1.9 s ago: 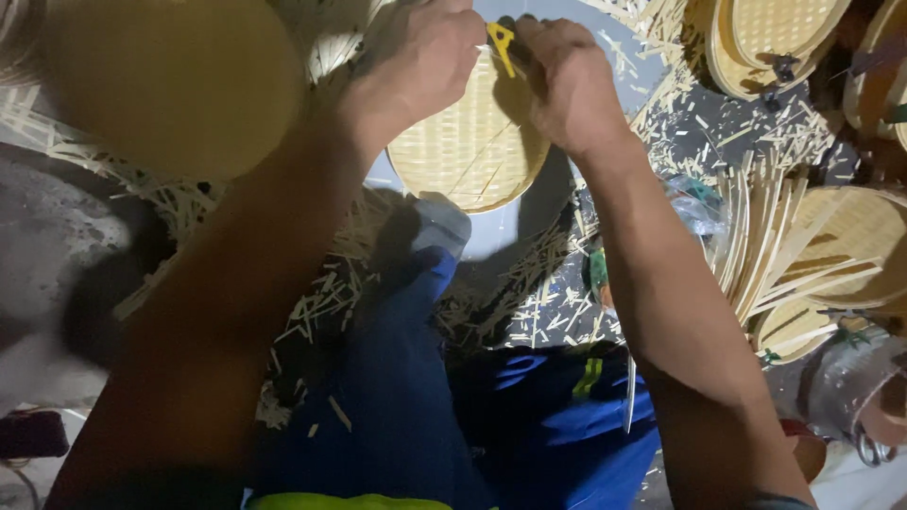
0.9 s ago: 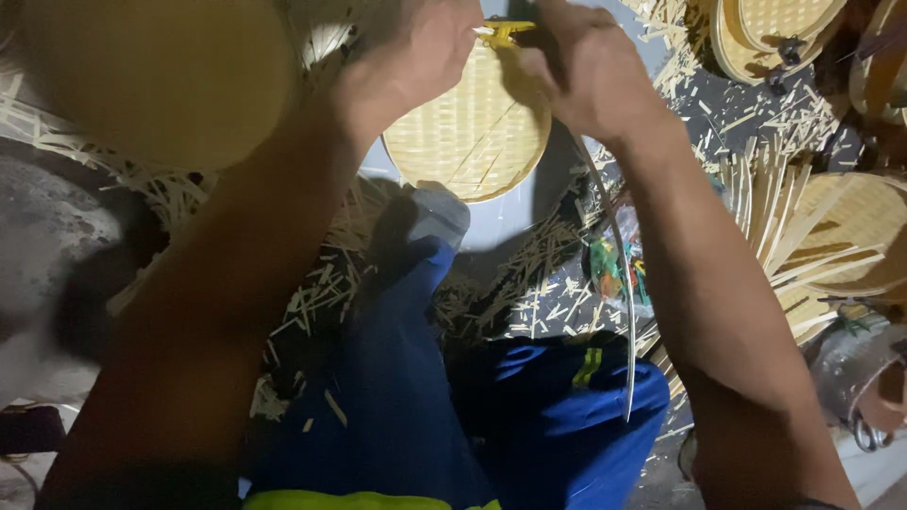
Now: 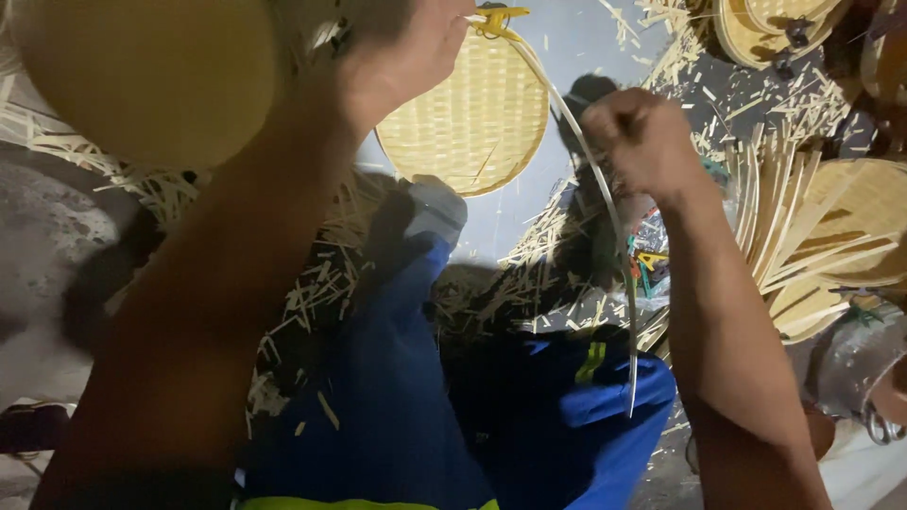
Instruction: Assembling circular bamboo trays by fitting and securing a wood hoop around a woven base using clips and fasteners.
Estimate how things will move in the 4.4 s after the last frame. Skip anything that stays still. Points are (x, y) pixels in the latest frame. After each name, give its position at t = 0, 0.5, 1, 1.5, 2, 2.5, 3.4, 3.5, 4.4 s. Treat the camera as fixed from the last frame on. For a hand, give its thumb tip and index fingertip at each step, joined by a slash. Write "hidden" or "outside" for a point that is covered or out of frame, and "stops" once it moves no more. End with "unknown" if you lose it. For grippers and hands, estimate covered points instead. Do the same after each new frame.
round woven bamboo tray: (462, 112) (458, 120) (478, 108) (487, 115) (482, 114) (510, 127) (499, 101) (499, 105) (490, 91)
thin bamboo rim strip: (598, 177) (597, 184) (665, 177) (737, 82) (583, 159) (579, 81) (581, 74) (574, 57) (571, 44)
yellow spring clip: (497, 20) (489, 29) (486, 8) hidden hidden hidden (426, 130) (431, 151) (442, 169)
left hand: (467, 20)/(467, 14) (462, 21)/(459, 18) (453, 29)/(450, 28) (473, 61)/(438, 29) (483, 32)/(476, 24) (459, 67)/(434, 46) (491, 28)/outside (481, 38)/(469, 7) (495, 8)/outside

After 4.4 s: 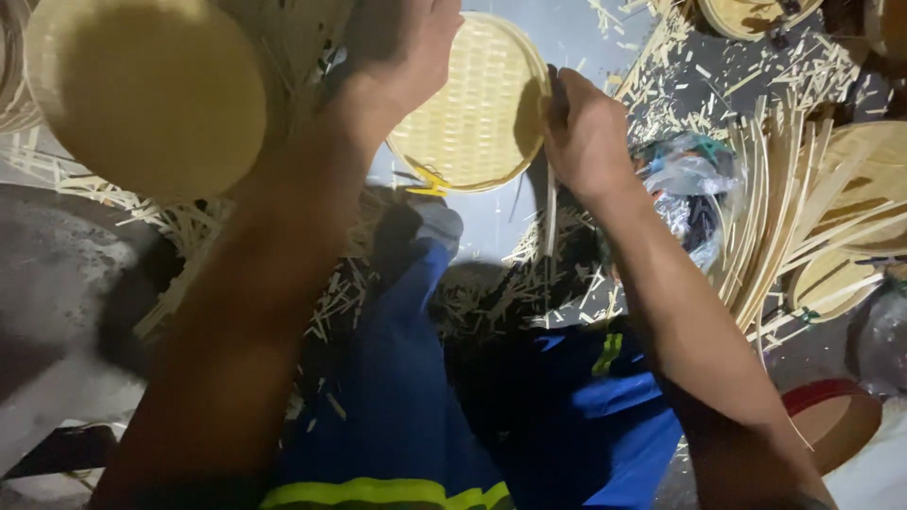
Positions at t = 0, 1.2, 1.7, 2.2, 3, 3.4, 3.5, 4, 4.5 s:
round woven bamboo tray: (465, 103) (482, 112) stops
thin bamboo rim strip: (536, 50) (500, 27) (503, 17) (471, 32) (460, 32) (481, 24) (484, 28) (491, 26) (495, 29)
yellow spring clip: (428, 183) (520, 189) (526, 176) (543, 126) hidden hidden hidden hidden (520, 43)
left hand: (459, 26)/(451, 4) (497, 30)/outside (482, 32)/(478, 10) (465, 34)/outside (450, 48)/(430, 38) (458, 37)/(450, 1) (458, 39)/(453, 2) (440, 54)/(474, 21) (446, 54)/(472, 29)
right hand: (550, 95)/(553, 101) (524, 43)/(542, 41) (555, 82)/(562, 90) (488, 44)/(502, 35) (478, 47)/(493, 38) (528, 76)/(546, 50) (539, 70)/(553, 60) (522, 57)/(515, 32) (543, 60)/(546, 38)

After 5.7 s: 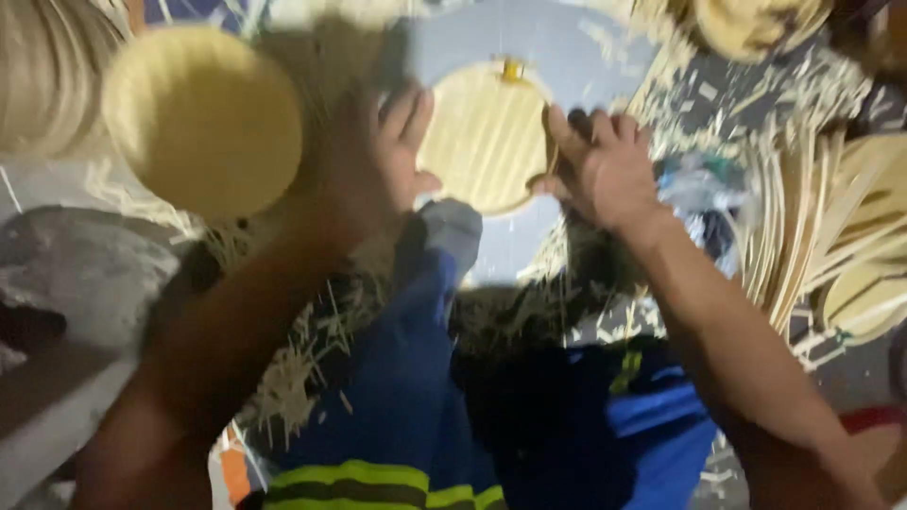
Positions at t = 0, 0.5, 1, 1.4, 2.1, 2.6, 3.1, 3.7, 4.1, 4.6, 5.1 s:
round woven bamboo tray: (485, 137) (493, 147) (493, 115) (496, 86) (476, 77) (475, 54) (448, 132) (472, 134) (506, 135) outside hidden
thin bamboo rim strip: (479, 64) (471, 76) (481, 39) (494, 1) (549, 24) (557, 38) (453, 75) (464, 79) (513, 78) outside hidden
yellow spring clip: (512, 68) (531, 88) (550, 108) (566, 125) (527, 145) (494, 144) (478, 138) (456, 128) (437, 121) outside hidden
left hand: (437, 181)/(425, 88) (432, 115)/(438, 100) (417, 116)/(424, 99) (412, 103)/(419, 87) (390, 101)/(411, 90) (405, 106)/(412, 89) (458, 105)/(459, 104) (422, 102)/(437, 80) (411, 113)/(426, 92) (229, 20)/outside outside
right hand: (538, 188)/(555, 102) (526, 95)/(514, 79) (560, 64)/(539, 74) (576, 69)/(560, 76) (556, 109)/(546, 94) (519, 123)/(507, 132) (472, 75)/(468, 44) (509, 84)/(500, 70) (570, 99)/(557, 78) (899, 55)/(866, 52) (813, 266)/(854, 263)

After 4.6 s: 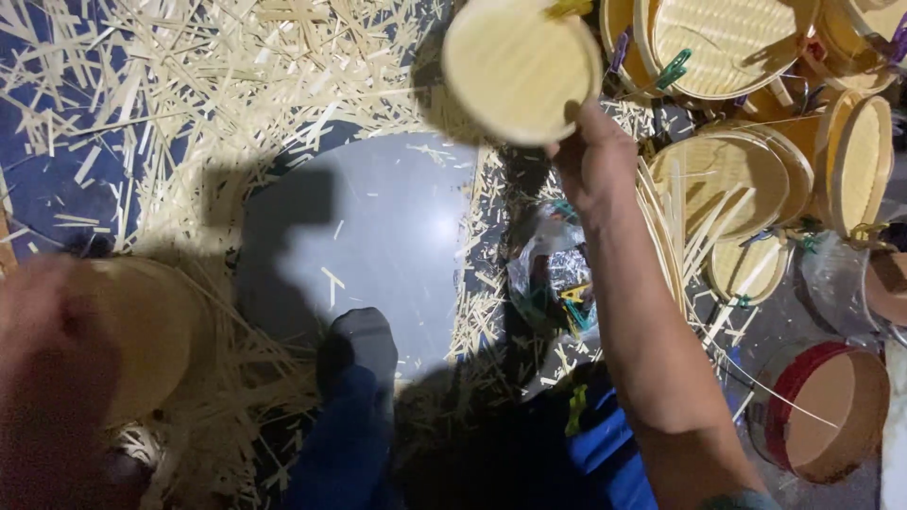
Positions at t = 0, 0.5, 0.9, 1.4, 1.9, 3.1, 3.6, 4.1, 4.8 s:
round woven bamboo tray: (106, 340) (106, 340) (74, 370) (351, 239) (351, 237) (344, 227) (345, 233) (342, 241) (341, 241)
thin bamboo rim strip: hidden hidden (671, 211) (660, 138) (453, 162) (420, 180) (434, 197) (429, 198) (397, 191)
yellow spring clip: (564, 273) (564, 273) (564, 273) (564, 273) (564, 273) (564, 273) (526, 224) (479, 163) (396, 172)
left hand: (69, 277)/(55, 261) (60, 247)/(59, 236) (234, 186)/(236, 177) (285, 191)/(289, 182) (289, 196)/(296, 195) (306, 198)/(300, 195) (296, 198)/(288, 204) (285, 201)/(281, 194) (280, 210)/(279, 196)
right hand: (578, 102)/(563, 105) (645, 243)/(669, 228) (671, 248)/(674, 245) (667, 185)/(662, 176) (414, 170)/(400, 168) (520, 176)/(531, 183) (547, 248)/(553, 244) (484, 154)/(472, 146) (353, 166)/(359, 144)

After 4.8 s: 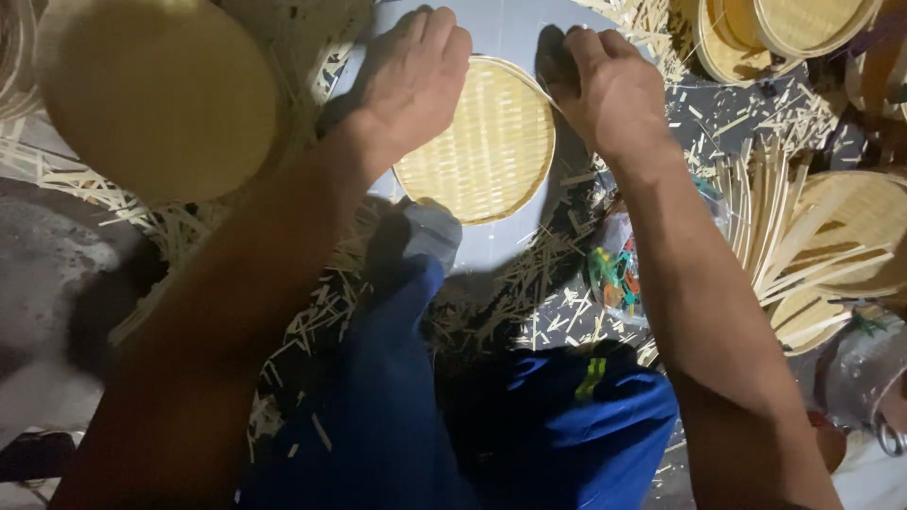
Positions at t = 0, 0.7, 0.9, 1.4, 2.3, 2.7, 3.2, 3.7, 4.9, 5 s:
thin bamboo rim strip: (581, 127) (554, 63) (536, 86) (576, 76) (588, 61) (626, 102) (551, 120) (522, 78) (495, 62) (497, 60)
yellow spring clip: (583, 100) (486, 55) (490, 49) hidden hidden (390, 147) (386, 139) (402, 189) (508, 226) (510, 223)
left hand: (442, 71)/(450, 53) (440, 67)/(444, 50) (445, 69)/(448, 47) (456, 66)/(432, 52) (424, 89)/(410, 71) (467, 56)/(459, 28) (458, 61)/(450, 42) (474, 46)/(465, 12) (485, 67)/(467, 44) (488, 66)/(478, 52)
right hand: (552, 66)/(576, 43) (478, 75)/(488, 50) (492, 77)/(503, 52) (510, 60)/(510, 55) (508, 56)/(521, 58) (482, 59)/(508, 58) (547, 112)/(552, 113) (497, 50)/(515, 53) (516, 72)/(532, 71) (511, 74)/(527, 71)

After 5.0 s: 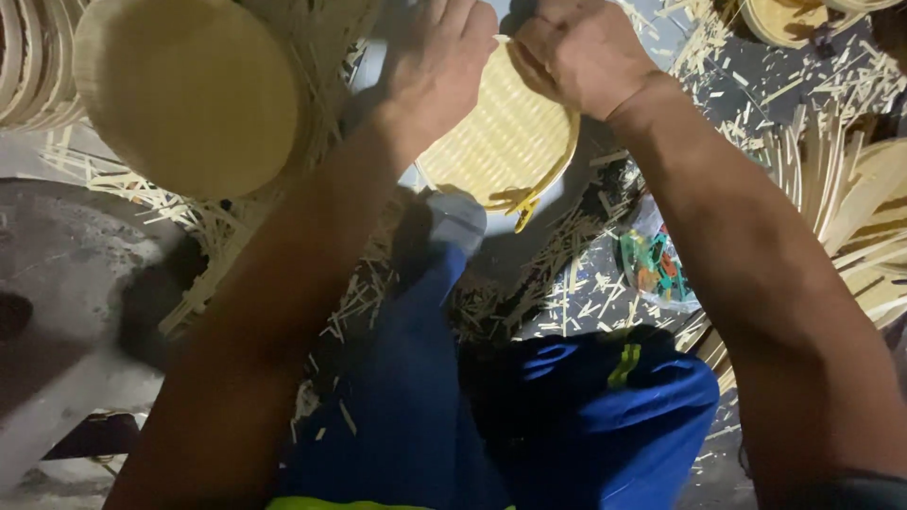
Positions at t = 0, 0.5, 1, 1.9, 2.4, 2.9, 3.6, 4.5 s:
thin bamboo rim strip: (503, 40) (528, 46) (494, 27) (486, 55) (505, 47) (516, 38) (524, 48) (516, 45)
yellow spring clip: (524, 210) (521, 209) (556, 146) hidden hidden (562, 74) hidden (563, 101)
left hand: (494, 47)/(484, 33) (482, 48)/(483, 10) (487, 35)/outside (465, 85)/(444, 67) (465, 54)/(478, 14) (474, 54)/(479, 13) (475, 60)/(505, 35) (463, 58)/(488, 29)
right hand: (518, 54)/(535, 50) (574, 106)/(569, 94) (512, 43)/(528, 45) (516, 66)/(536, 60) (562, 66)/(570, 70) (563, 96)/(583, 84) (547, 94)/(547, 66) unknown

